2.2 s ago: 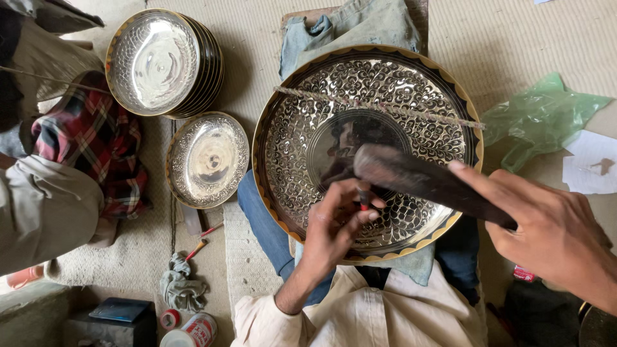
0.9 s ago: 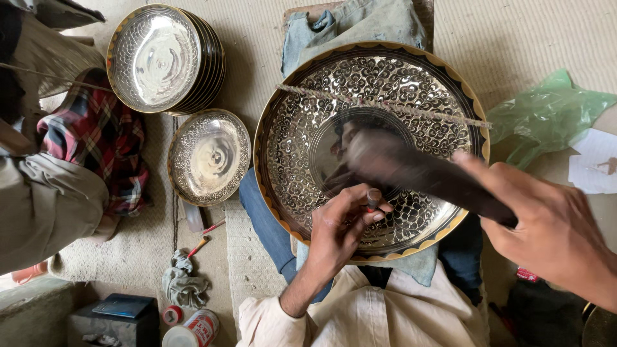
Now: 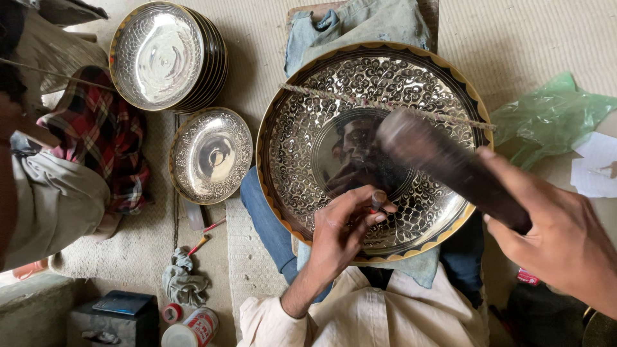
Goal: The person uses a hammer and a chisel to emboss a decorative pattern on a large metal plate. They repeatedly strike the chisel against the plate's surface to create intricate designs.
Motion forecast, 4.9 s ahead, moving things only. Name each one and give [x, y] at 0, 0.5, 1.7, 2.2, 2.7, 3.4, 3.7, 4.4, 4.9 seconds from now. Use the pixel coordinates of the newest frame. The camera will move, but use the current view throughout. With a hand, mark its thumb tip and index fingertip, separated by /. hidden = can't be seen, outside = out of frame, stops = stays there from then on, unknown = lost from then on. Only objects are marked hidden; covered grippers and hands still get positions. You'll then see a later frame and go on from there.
dark wooden mallet stick: [453, 171] [437, 191] [580, 279] [567, 187] [462, 201] [455, 200] [516, 176] [563, 179] [523, 158]
small chisel with red band: [376, 203] [376, 208] [409, 220] [408, 217] [408, 215] [405, 219] [409, 217] [403, 210] [402, 205]
left hand: [375, 214]/[381, 193] [381, 215]/[383, 197] [402, 239]/[425, 207] [399, 230]/[420, 205] [403, 233]/[420, 201] [396, 231]/[419, 203] [400, 235]/[420, 204] [400, 227]/[413, 198] [396, 219]/[412, 194]
right hand: [490, 216]/[483, 145] [517, 215]/[458, 168] [534, 262]/[554, 262] [507, 244]/[542, 220] [506, 240]/[502, 194] [502, 232]/[505, 183] [494, 233]/[511, 182] [514, 220]/[530, 213] [499, 215]/[524, 165]

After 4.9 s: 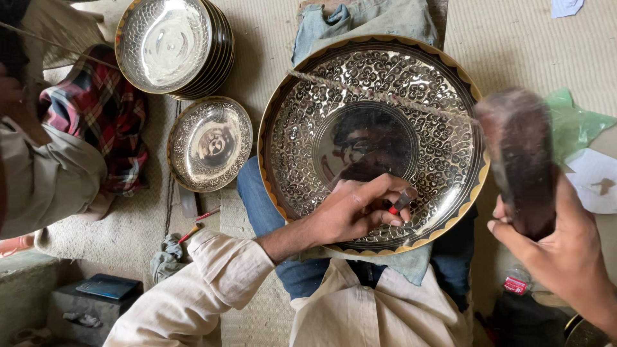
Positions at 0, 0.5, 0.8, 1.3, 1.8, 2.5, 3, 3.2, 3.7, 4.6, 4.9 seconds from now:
dark wooden mallet stick: [521, 164] [450, 193] [477, 183] [493, 178] [454, 195] [567, 223] [464, 178] [490, 164] [453, 186] [470, 183] [508, 169]
left hand: [393, 216]/[411, 191] [392, 216]/[412, 189] [390, 215]/[410, 193] [395, 218]/[414, 193] [394, 220]/[414, 197] [385, 210]/[407, 187] [386, 205]/[404, 185] [387, 206]/[404, 184] [384, 207]/[409, 178] [389, 211]/[410, 187] [390, 214]/[411, 187]
right hand: [494, 219]/[521, 170] [498, 224]/[481, 165] [497, 224]/[509, 154] [496, 220]/[519, 158] [499, 231]/[487, 183] [504, 232]/[561, 209] [493, 217]/[494, 172] [494, 225]/[494, 163] [504, 219]/[508, 161] [489, 221]/[503, 162] [495, 219]/[500, 169]

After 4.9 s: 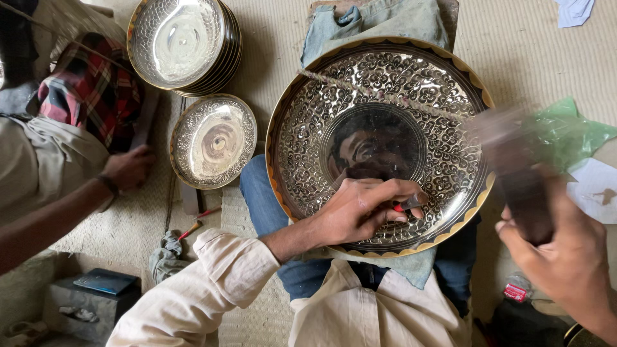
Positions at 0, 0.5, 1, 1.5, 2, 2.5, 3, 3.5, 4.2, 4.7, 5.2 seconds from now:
dark wooden mallet stick: [516, 175] [545, 229] [562, 259] [564, 312] [559, 265] [545, 234] [557, 231] [507, 230] [551, 252] [584, 278] [483, 242]
small chisel with red band: [408, 203] [399, 181] [425, 211] [425, 219] [428, 211] [430, 212] [430, 212] [431, 213] [419, 215] [421, 235] [423, 235]
left hand: [396, 216]/[418, 190] [394, 196]/[407, 168] [400, 209]/[443, 202] [390, 209]/[446, 211] [393, 204]/[447, 202] [387, 203]/[448, 202] [385, 205]/[447, 201] [389, 207]/[450, 204] [405, 239]/[429, 205] [407, 251]/[441, 223] [395, 246]/[441, 228]
right hand: [500, 225]/[508, 175] [459, 232]/[506, 211] [485, 265]/[516, 261] [509, 280]/[553, 280] [495, 272]/[563, 265] [504, 259]/[560, 225] [515, 258]/[538, 236] [519, 258]/[554, 222] [468, 250]/[526, 226] [518, 281]/[558, 264] [511, 278]/[529, 239]

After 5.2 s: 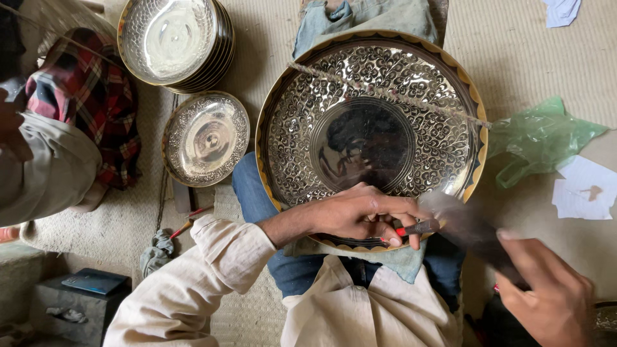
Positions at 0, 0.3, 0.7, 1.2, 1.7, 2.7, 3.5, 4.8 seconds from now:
dark wooden mallet stick: [474, 236] [507, 235] [485, 235] [543, 226] [481, 236] [562, 247] [498, 213] [513, 207]
left hand: [388, 240]/[434, 221] [391, 237]/[437, 215] [375, 232]/[434, 216] [380, 236]/[431, 217] [377, 234]/[421, 230] [397, 228]/[429, 204] stops
right hand: [502, 272]/[519, 232] [501, 272]/[520, 229] [506, 267]/[536, 227] [511, 267]/[536, 229] [516, 268]/[523, 226] [510, 243]/[531, 249] [499, 251]/[519, 202] [514, 251]/[519, 198]

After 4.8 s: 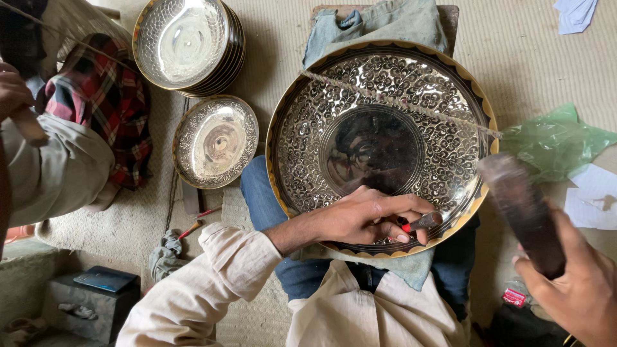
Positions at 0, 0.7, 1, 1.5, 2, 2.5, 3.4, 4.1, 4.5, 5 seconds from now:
dark wooden mallet stick: [523, 214] [506, 211] [472, 215] [506, 209] [524, 197] [485, 208] [475, 202] [579, 230] [464, 205] [506, 198]
small chisel with red band: [419, 224] [416, 218] [412, 217] [418, 217] [418, 216] [419, 216] [410, 209] stops
left hand: [402, 236]/[434, 209] [401, 227]/[428, 205] [401, 227]/[430, 201] [405, 229]/[430, 202] [412, 237]/[432, 202] [411, 235]/[431, 203] [411, 223]/[426, 194] [405, 225]/[423, 197] stops
right hand: [524, 259]/[529, 205] [532, 245]/[562, 205] [521, 249]/[534, 219] [503, 246]/[532, 186] [518, 245]/[520, 191] [527, 240]/[533, 187] [515, 246]/[510, 190] [528, 236]/[541, 238] [513, 233]/[523, 195] [504, 234]/[529, 175]

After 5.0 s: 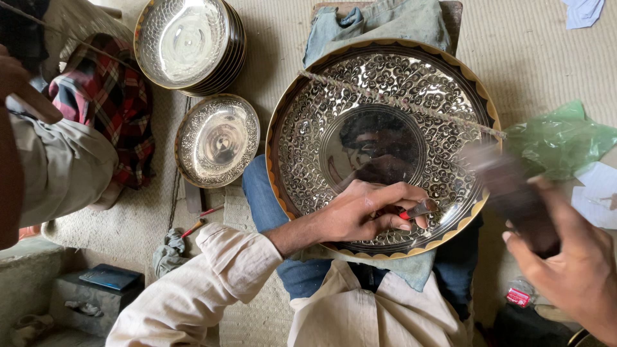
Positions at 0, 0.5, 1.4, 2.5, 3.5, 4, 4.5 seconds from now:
dark wooden mallet stick: [511, 198] [520, 191] [471, 204] [526, 221] [587, 299] [478, 221] [530, 212]
small chisel with red band: [415, 211] [417, 211] [411, 212] [381, 172] [421, 209] [415, 212] [423, 211]
left hand: [409, 228]/[427, 195] [408, 226]/[428, 196] [411, 230]/[433, 199] [387, 183]/[388, 160] [408, 219]/[440, 196] [408, 222]/[438, 203] [409, 226]/[438, 198]
right hand: [509, 234]/[534, 174] [514, 234]/[512, 182] [519, 234]/[550, 173] [489, 231]/[525, 213] [552, 280]/[570, 284] [510, 252]/[537, 211] [515, 250]/[557, 200]

